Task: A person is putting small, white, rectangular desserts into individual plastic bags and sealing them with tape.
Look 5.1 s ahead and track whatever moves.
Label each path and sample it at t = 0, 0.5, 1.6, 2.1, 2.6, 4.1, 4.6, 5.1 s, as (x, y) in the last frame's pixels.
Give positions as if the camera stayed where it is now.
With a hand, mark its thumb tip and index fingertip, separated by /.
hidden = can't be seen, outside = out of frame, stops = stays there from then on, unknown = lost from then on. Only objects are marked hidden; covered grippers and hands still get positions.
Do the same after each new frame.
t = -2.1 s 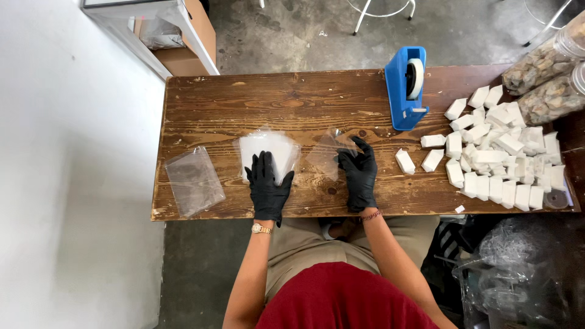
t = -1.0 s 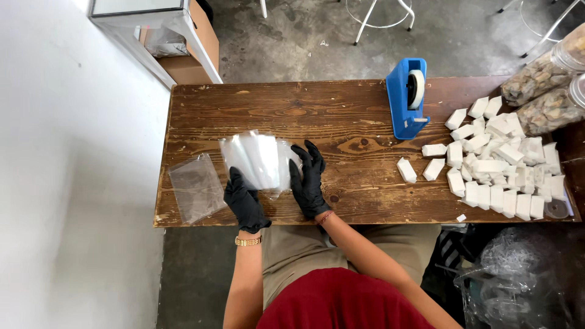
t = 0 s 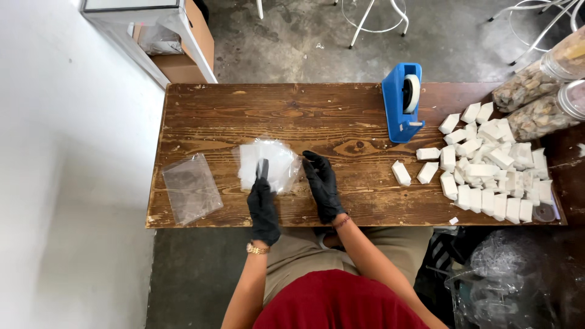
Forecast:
clear plastic wrapper: hidden (308, 164) (337, 192) (338, 191) (338, 191) (335, 192) (338, 192) (340, 188)
white rectangular dessert: (401, 173) (401, 173) (374, 175) (336, 192) stops
left hand: (264, 186)/(257, 167) (271, 165)/(287, 163) (341, 226)/(341, 205) (323, 196)/(308, 176) (333, 197)/(334, 189) (342, 214)/(334, 187) (329, 217)/(334, 191) (337, 207)/(335, 193)
right hand: (310, 161)/(311, 150) (322, 173)/(327, 165) (380, 179)/(392, 175) (339, 199)/(345, 189) (343, 196)/(347, 188) (345, 192)/(344, 185) stops

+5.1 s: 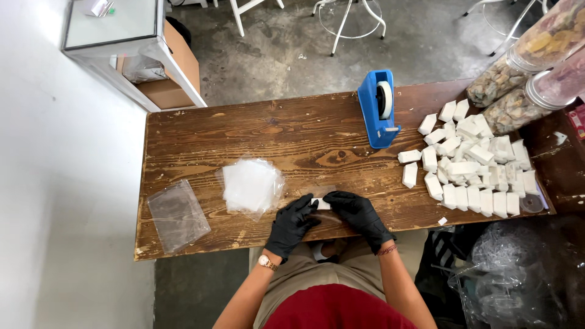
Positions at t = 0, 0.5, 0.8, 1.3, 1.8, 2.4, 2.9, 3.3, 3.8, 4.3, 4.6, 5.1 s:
clear plastic wrapper: (323, 201) (322, 201) (321, 200) (323, 200) (323, 200) (323, 199) (324, 200) (324, 200) (323, 202) (320, 201) (322, 210) (330, 228)
white rectangular dessert: (321, 204) (321, 204) (320, 202) (323, 202) (323, 202) (323, 201) (324, 200) (324, 201) (323, 203) (322, 201) (324, 210) (331, 228)
left hand: (322, 221)/(319, 206) (317, 211)/(318, 203) (320, 215)/(318, 203) (321, 201)/(316, 196) (323, 200)/(315, 186) (320, 192)/(316, 185) (323, 205)/(321, 191) (318, 198)/(322, 191) (311, 196)/(319, 195) (290, 196)/(293, 192) (327, 225)/(339, 231) (321, 208)/(329, 215)
right hand: (331, 207)/(325, 199) (328, 219)/(325, 197) (326, 206)/(323, 198) (327, 201)/(330, 183) (328, 195)/(329, 189) (329, 192)/(333, 186) (329, 189)/(334, 185) (340, 185)/(341, 181) (323, 206)/(323, 191) (321, 208)/(324, 192) (325, 216)/(324, 203) (335, 235)/(330, 220)

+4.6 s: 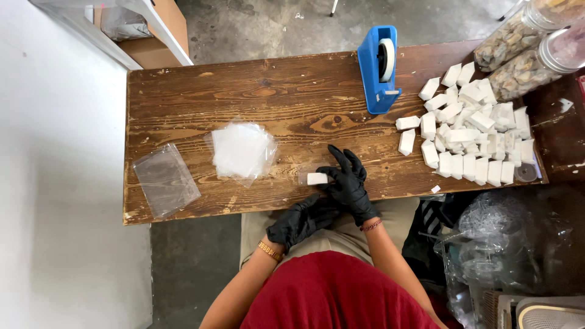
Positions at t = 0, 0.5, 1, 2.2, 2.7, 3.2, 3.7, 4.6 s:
clear plastic wrapper: (315, 178) (323, 196) (324, 169) (321, 167) (323, 170) (325, 168) stops
white rectangular dessert: (317, 178) (324, 196) (322, 171) (320, 168) (321, 171) (322, 170) (322, 170) (323, 164)
left hand: (319, 193)/(332, 199) (314, 175)/(322, 183) (323, 163)/(322, 158) (326, 161)/(323, 159) (328, 164)/(326, 160) (329, 168)/(325, 160) (320, 164)/(321, 163) (332, 173)/(328, 164)
right hand: (318, 184)/(317, 170) (327, 203)/(323, 188) (338, 171)/(352, 137) (327, 163)/(334, 154) (332, 158)/(332, 155) (331, 154)/(330, 153) (323, 164)/(324, 154) (322, 172)/(328, 158)

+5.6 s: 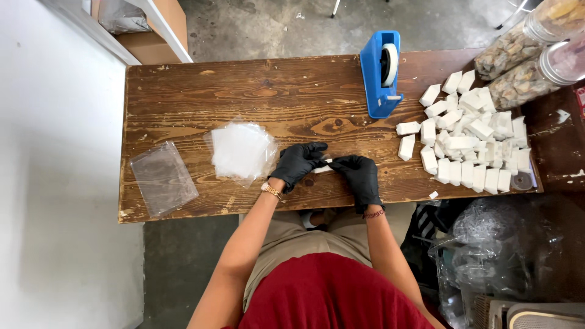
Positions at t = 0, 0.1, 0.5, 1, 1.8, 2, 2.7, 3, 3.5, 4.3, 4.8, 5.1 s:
left hand: (325, 162)/(328, 147) (323, 161)/(327, 148) (323, 158)/(326, 145) (322, 163)/(326, 143) (324, 168)/(335, 160) (314, 168)/(324, 158) (324, 169)/(317, 148) (323, 170)/(324, 158) (323, 172)/(322, 164) (322, 171)/(322, 161) (320, 170)/(321, 158) (323, 177)/(321, 159)
right hand: (329, 164)/(334, 159) (329, 163)/(334, 159) (331, 161)/(337, 156) (328, 166)/(325, 156) (325, 173)/(327, 160) (328, 170)/(329, 164) (330, 172)/(330, 162) (339, 169)/(332, 156) (395, 84)/(396, 86) (390, 117)/(391, 120) (335, 133)/(333, 136) (327, 163)/(329, 162)

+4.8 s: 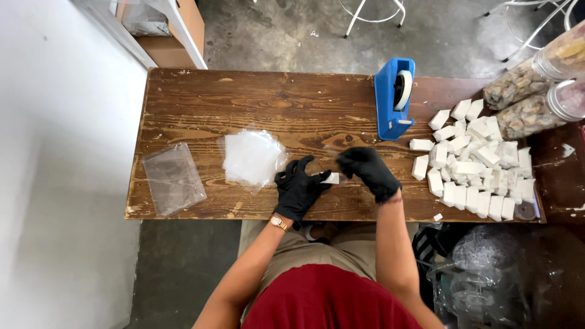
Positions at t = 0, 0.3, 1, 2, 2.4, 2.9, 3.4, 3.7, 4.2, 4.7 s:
left hand: (328, 184)/(330, 172) (330, 191)/(330, 173) (320, 170)/(322, 164) (318, 172)/(320, 175) (321, 172)/(316, 152) (332, 182)/(329, 164) (316, 171)/(319, 176) (279, 161)/(279, 141) (336, 202)/(325, 175) (327, 199)/(323, 174)
right hand: (346, 149)/(344, 152) (336, 178)/(337, 177) (339, 173)/(345, 174) (334, 178)/(339, 180) (337, 177)/(344, 175) (338, 166)/(347, 165) (331, 177)/(341, 173) (336, 170)/(345, 166) (341, 184)/(347, 181) (349, 168)/(344, 180)

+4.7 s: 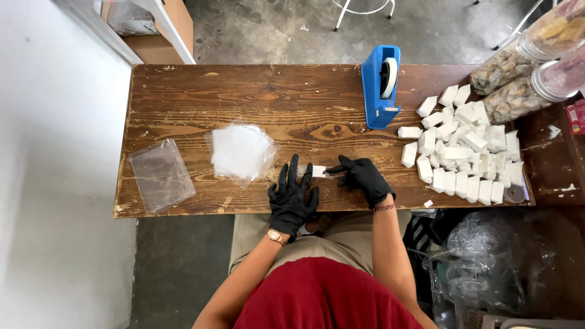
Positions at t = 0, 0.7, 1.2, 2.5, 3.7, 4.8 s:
pair of black gloves: hidden hidden hidden (369, 157) (316, 156) (320, 179)
left hand: (316, 189)/(312, 163) (319, 188)/(312, 162) (308, 169)/(300, 147) (364, 212)/(363, 181) (303, 137)/(307, 137) (292, 168)/(289, 153)
right hand: (337, 157)/(333, 170) (373, 149)/(355, 156) (364, 150)/(347, 149) (358, 126)/(358, 129) (322, 200)/(316, 195) (327, 173)/(326, 177)

